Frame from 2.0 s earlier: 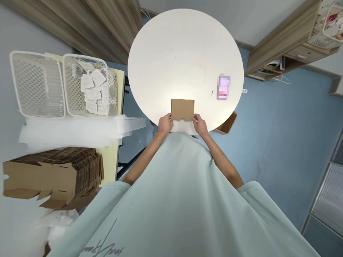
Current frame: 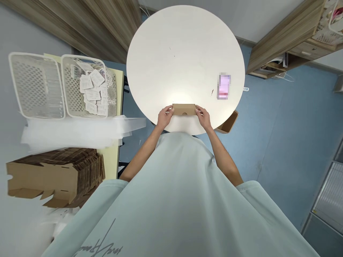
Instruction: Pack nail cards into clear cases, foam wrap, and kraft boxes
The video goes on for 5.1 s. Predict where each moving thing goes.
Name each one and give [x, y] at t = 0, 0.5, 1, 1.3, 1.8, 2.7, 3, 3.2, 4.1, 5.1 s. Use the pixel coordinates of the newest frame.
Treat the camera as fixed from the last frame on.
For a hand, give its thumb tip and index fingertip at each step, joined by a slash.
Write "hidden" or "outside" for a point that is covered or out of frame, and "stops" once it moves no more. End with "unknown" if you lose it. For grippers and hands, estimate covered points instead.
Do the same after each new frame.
small kraft cardboard box: [184, 109] [184, 105] [183, 106] [188, 117] [196, 133] [231, 147] [245, 140] [255, 136] [266, 129] [248, 116]
left hand: [173, 108]/[173, 106] [172, 102]/[174, 101] [174, 101]/[174, 103] [179, 116]/[176, 114] [190, 136]/[186, 131] [219, 147]/[218, 146] [234, 140]/[232, 139] [244, 139]/[242, 137] [257, 138]/[254, 136] [241, 119]/[239, 117]
right hand: [196, 108]/[194, 105] [196, 101]/[193, 100] [196, 99]/[192, 101] [202, 112]/[197, 112] [207, 132]/[204, 127] [245, 154]/[242, 151] [260, 145]/[256, 144] [269, 138]/[265, 138] [278, 129]/[275, 128] [252, 119]/[257, 109]

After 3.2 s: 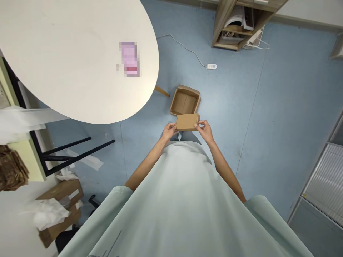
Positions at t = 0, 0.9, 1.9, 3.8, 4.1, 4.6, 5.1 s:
small kraft cardboard box: [188, 122] [196, 112] [181, 98] [178, 85] [178, 85] [178, 85] hidden
left hand: [177, 126]/[176, 125] [190, 124]/[188, 121] [174, 102]/[176, 100] [180, 90]/[181, 92] [182, 87]/[183, 88] [164, 85]/[168, 87] [52, 124]/[75, 113]
right hand: [194, 123]/[198, 124] [201, 111]/[203, 110] [176, 101]/[186, 88] [182, 91]/[183, 90] [186, 87]/[186, 87] [185, 82]/[185, 84] [107, 107]/[116, 103]

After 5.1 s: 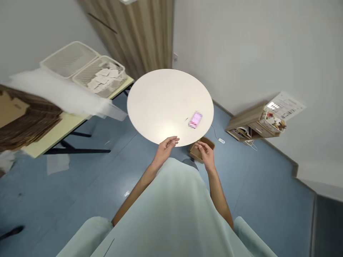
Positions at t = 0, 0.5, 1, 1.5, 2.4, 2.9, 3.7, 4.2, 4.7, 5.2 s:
white card with pink press-on nails: hidden hidden hidden hidden [95, 82] [96, 75] [109, 83] [106, 84] [101, 79] [96, 78]
left hand: [177, 140]/[178, 138] [113, 130]/[121, 129] [68, 97]/[79, 101] [85, 90]/[90, 90] [98, 86]/[94, 80] [85, 69]/[103, 78] [103, 82]/[118, 86] [99, 81]/[110, 82] [95, 81]/[105, 79] [82, 71]/[107, 82]
right hand: [199, 145]/[197, 143] [146, 125]/[146, 128] [109, 99]/[113, 106] [94, 85]/[100, 93] [97, 83]/[104, 92] [83, 76]/[100, 72] [99, 84]/[107, 68] [100, 87]/[108, 71] [98, 87]/[109, 71] [97, 88]/[104, 67]

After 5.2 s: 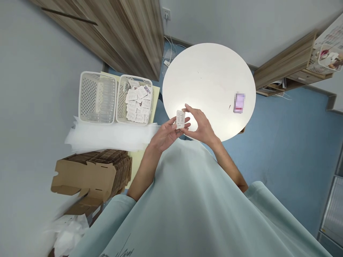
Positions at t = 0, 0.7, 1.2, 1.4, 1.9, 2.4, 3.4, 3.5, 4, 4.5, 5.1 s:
white card with pink press-on nails: [181, 119] [178, 118] [179, 119] [180, 117] [175, 114] [176, 115] [177, 113] [176, 113] [177, 113] [177, 117] [175, 123]
left hand: [178, 123]/[184, 116] [184, 126]/[176, 113] [171, 119]/[171, 117] [178, 124]/[177, 119] [173, 116]/[174, 113] [170, 109]/[170, 107] [177, 113]/[175, 102] [177, 114]/[175, 102] [169, 113]/[170, 108] [182, 120]/[176, 107] [167, 119]/[181, 119]
right hand: [182, 127]/[182, 103] [181, 126]/[173, 107] [181, 128]/[180, 105] [181, 126]/[181, 103] [181, 126]/[182, 109] [182, 117]/[184, 122] [175, 123]/[179, 123] [177, 122]/[179, 124] [183, 117]/[186, 121] [177, 124]/[180, 128] [171, 134]/[173, 110]

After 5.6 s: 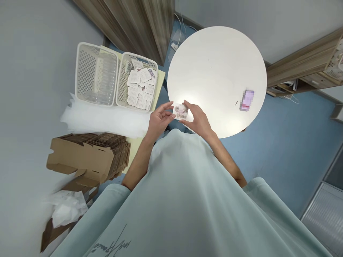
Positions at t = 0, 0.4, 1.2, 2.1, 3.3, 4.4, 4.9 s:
clear hinged plastic case: hidden hidden hidden hidden [130, 98] [191, 114] [190, 117]
left hand: [176, 115]/[173, 102] [175, 116]/[176, 107] [157, 116]/[158, 109] [102, 99]/[102, 94] [127, 97]/[124, 89] [193, 113]/[187, 100] [194, 125]/[190, 107]
right hand: [178, 120]/[180, 100] [180, 119]/[177, 103] [175, 116]/[176, 98] [132, 108]/[129, 86] [155, 118]/[158, 96] [185, 121]/[188, 102] [189, 127]/[188, 110]

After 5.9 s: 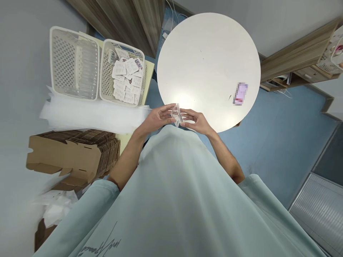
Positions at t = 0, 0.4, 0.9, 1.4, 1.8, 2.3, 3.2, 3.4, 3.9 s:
white card with pink press-on nails: [176, 105] [176, 105] [176, 105] [175, 106] [176, 107] [191, 105] [179, 117] stops
clear hinged plastic case: [177, 115] [177, 111] [170, 112] [154, 114] [154, 116] [170, 111] [179, 110] stops
left hand: [179, 121]/[179, 105] [171, 121]/[172, 100] [169, 115]/[167, 105] [153, 117]/[148, 109] [152, 119]/[147, 112] [167, 112]/[165, 105] [176, 110]/[175, 102] stops
right hand: [179, 125]/[176, 109] [187, 106]/[183, 106] [175, 102]/[175, 106] [177, 111]/[177, 103] [178, 110]/[178, 105] [191, 105]/[195, 104] [182, 116]/[181, 112] [182, 116]/[180, 112] [184, 103]/[185, 101]

